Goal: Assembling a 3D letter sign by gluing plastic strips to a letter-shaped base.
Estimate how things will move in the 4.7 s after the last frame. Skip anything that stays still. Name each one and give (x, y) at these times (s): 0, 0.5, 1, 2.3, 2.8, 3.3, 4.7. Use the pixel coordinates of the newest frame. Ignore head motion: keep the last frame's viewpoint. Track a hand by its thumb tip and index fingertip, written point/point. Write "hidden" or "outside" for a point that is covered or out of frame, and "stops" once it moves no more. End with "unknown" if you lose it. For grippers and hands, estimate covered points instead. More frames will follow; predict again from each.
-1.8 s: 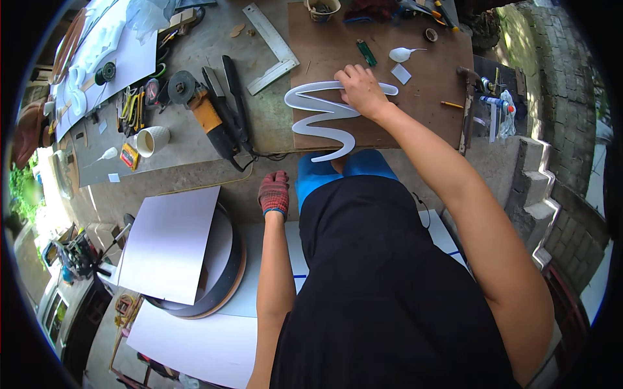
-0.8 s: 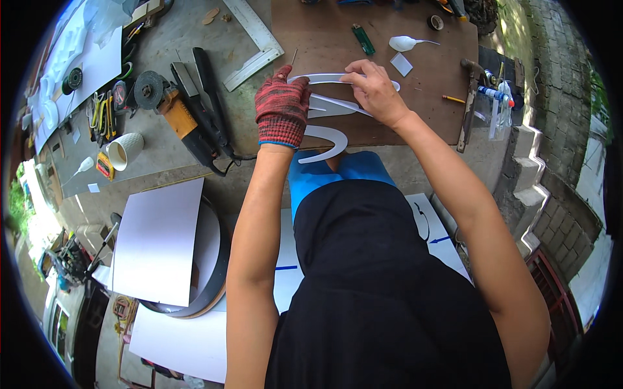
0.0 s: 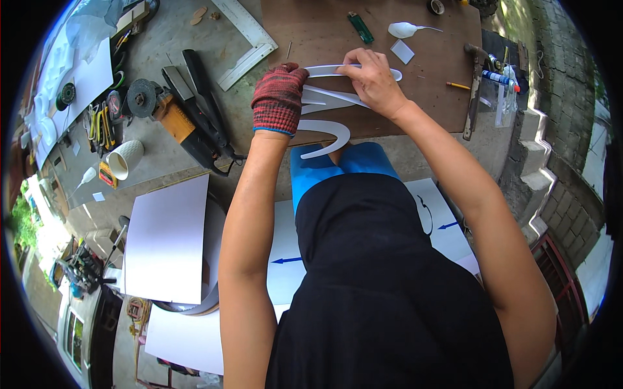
thin white plastic strip: (326, 92) (326, 93) (326, 94) (315, 91) stops
left hand: (297, 82)/(303, 71) (300, 82)/(304, 72) (300, 80)/(302, 77) (282, 91)/(280, 81) (273, 93)/(270, 82) (280, 87)/(276, 79) (281, 86)/(274, 78)

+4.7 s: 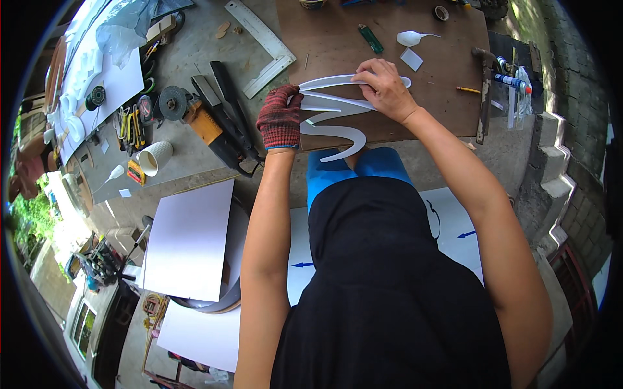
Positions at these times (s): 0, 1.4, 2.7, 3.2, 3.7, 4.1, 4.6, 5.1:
white cursive letter base: (342, 111) (337, 112) (329, 115) (328, 115) (328, 115) (328, 116) (335, 115) (337, 113)
thin white plastic strip: (329, 96) (321, 96) (309, 91) (311, 92) (313, 93) (313, 94) (319, 96) (319, 93)
right hand: (365, 85)/(358, 80) (339, 87)/(335, 76) (328, 99)/(316, 93) (332, 97)/(318, 94) (332, 95)/(319, 93) (333, 96)/(319, 93) (325, 91)/(310, 81) (323, 89)/(309, 80)

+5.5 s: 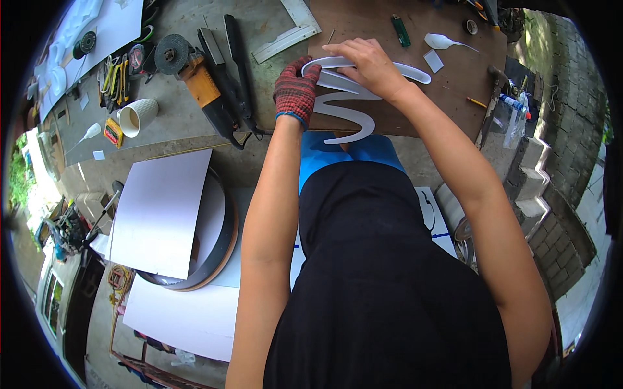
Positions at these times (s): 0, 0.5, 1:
white cursive letter base: (347, 95) (350, 91) (348, 82)
thin white plastic strip: (333, 73) (351, 80) (359, 76)
left hand: (318, 66)/(308, 60) (302, 67)/(298, 61) (302, 51)/(295, 44)
right hand: (342, 69)/(329, 52) (418, 84)/(417, 70) (418, 105)/(417, 93)

